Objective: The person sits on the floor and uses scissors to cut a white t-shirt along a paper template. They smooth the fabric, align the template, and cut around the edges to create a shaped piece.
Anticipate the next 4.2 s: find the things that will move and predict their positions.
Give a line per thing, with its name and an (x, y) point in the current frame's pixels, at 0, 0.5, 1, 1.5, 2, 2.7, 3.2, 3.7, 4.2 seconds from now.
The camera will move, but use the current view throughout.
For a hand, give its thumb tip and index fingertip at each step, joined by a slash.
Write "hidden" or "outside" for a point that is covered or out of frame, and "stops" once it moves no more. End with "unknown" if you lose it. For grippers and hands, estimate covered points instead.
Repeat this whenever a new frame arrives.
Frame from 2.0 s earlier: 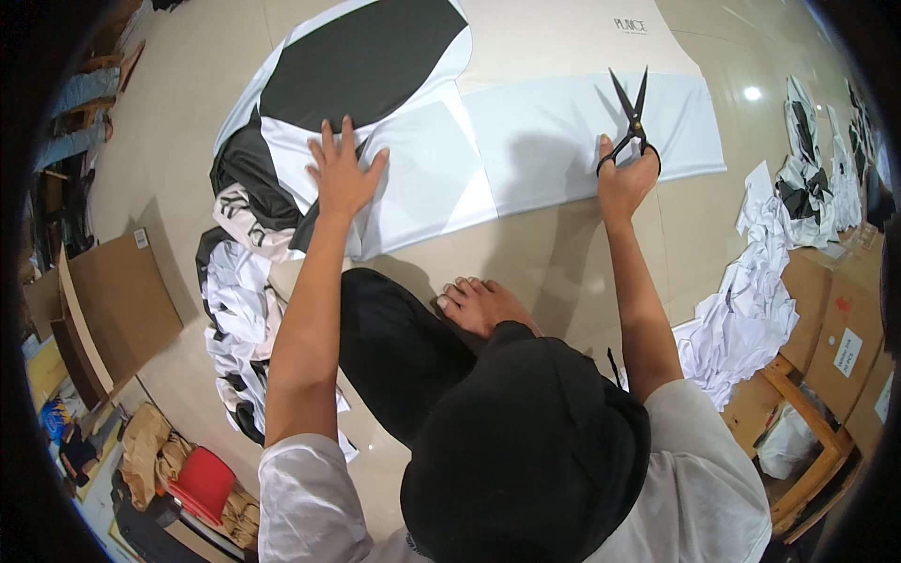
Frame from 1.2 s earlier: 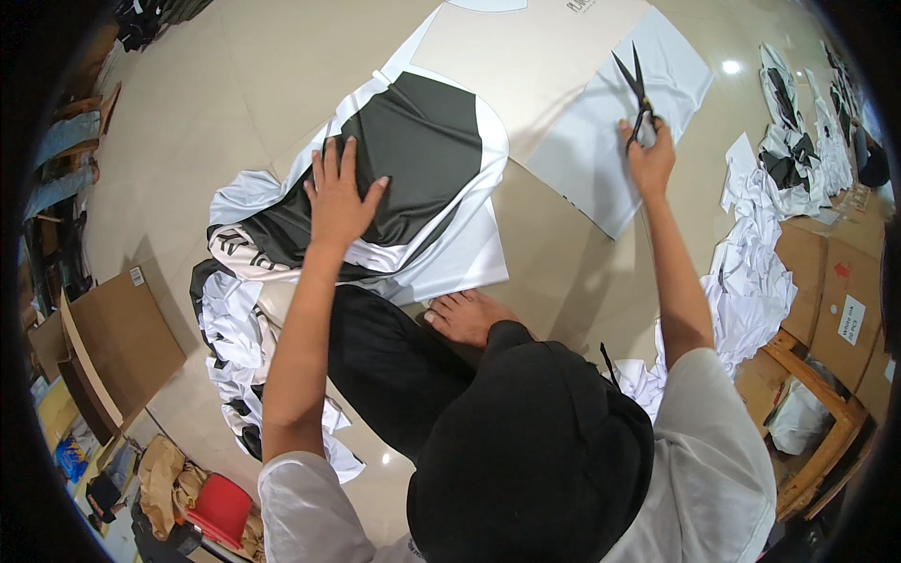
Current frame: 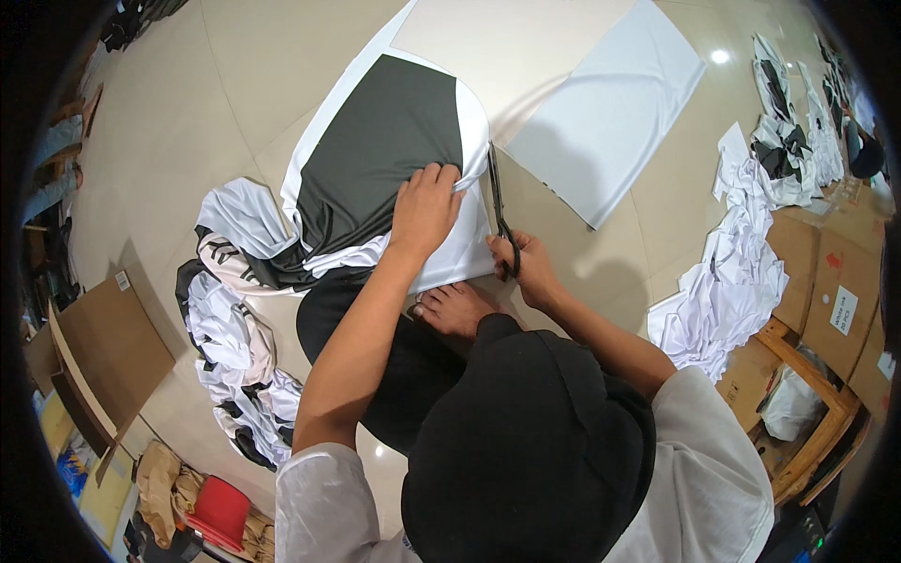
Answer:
black scissors: (501, 218) (498, 215) (492, 213) (484, 196) (483, 188) (483, 186) (484, 185) (486, 187) (493, 191)
left hand: (465, 198)/(451, 181) (368, 131)/(334, 101) (449, 166)/(440, 146) (454, 179)/(454, 167) stops
right hand: (490, 239)/(498, 252) (485, 232)/(491, 246) (477, 230)/(484, 243) (473, 220)/(479, 234) (469, 209)/(474, 225) (468, 206)/(474, 222) (469, 206)/(476, 222) (473, 210)/(480, 222) (481, 212)/(489, 223)

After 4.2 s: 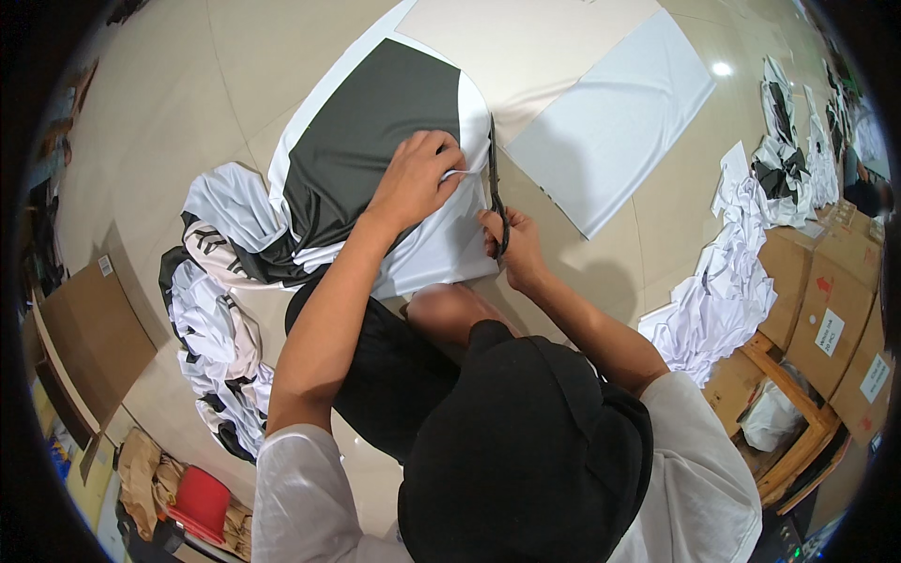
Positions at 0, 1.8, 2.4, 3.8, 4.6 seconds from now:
black scissors: (496, 193) (503, 165) (511, 166) (514, 144) (515, 141)
right hand: (482, 214)/(488, 225) (497, 193)/(505, 204) (508, 197)/(516, 206) (514, 171)/(523, 183) (520, 173)/(530, 183)

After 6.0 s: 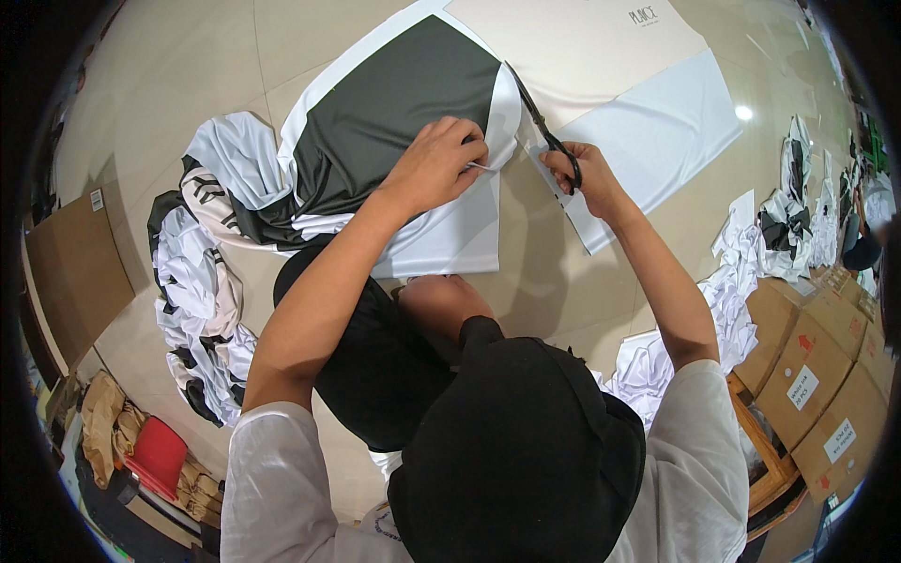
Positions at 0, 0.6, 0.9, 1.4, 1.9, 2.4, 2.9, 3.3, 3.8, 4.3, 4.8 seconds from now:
black scissors: (542, 125) (543, 125) (543, 126) (545, 125) (540, 111) (540, 109) (540, 107) (537, 100) (536, 92) (536, 89) (528, 76)
right hand: (541, 156)/(555, 165) (544, 156)/(556, 165) (545, 155)/(554, 166) (546, 156)/(561, 166) (540, 137)/(554, 149) (540, 136)/(554, 145) (544, 138)/(558, 146) (539, 126)/(554, 138) (537, 117)/(558, 127) (539, 115)/(559, 126) (530, 98)/(548, 109)

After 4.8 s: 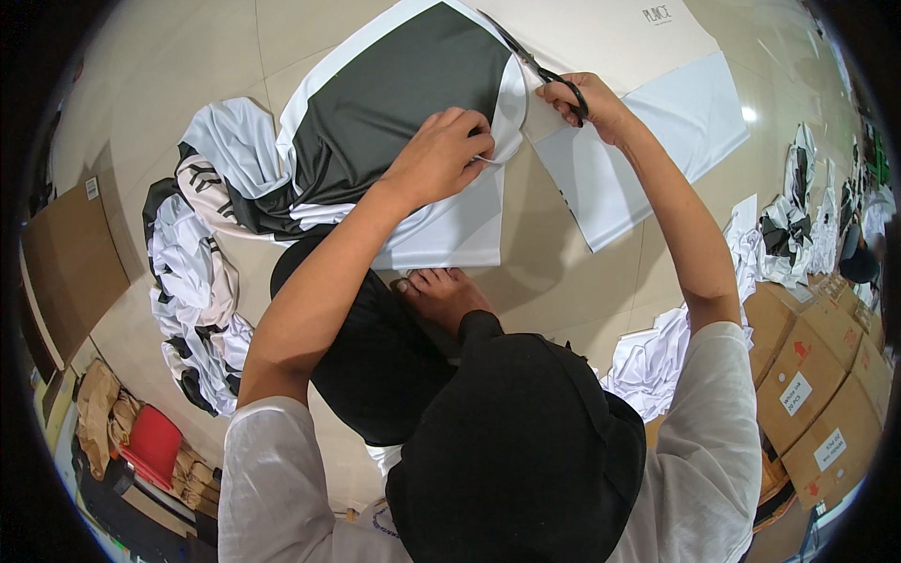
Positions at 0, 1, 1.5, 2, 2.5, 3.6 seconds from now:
black scissors: (538, 69) (530, 57) (525, 49) (526, 51) (515, 37) (498, 23)
right hand: (539, 91)/(557, 103) (532, 80)/(547, 95) (530, 75)/(546, 85) (528, 74)/(544, 85) (517, 57)/(527, 71) (500, 39)/(516, 54)

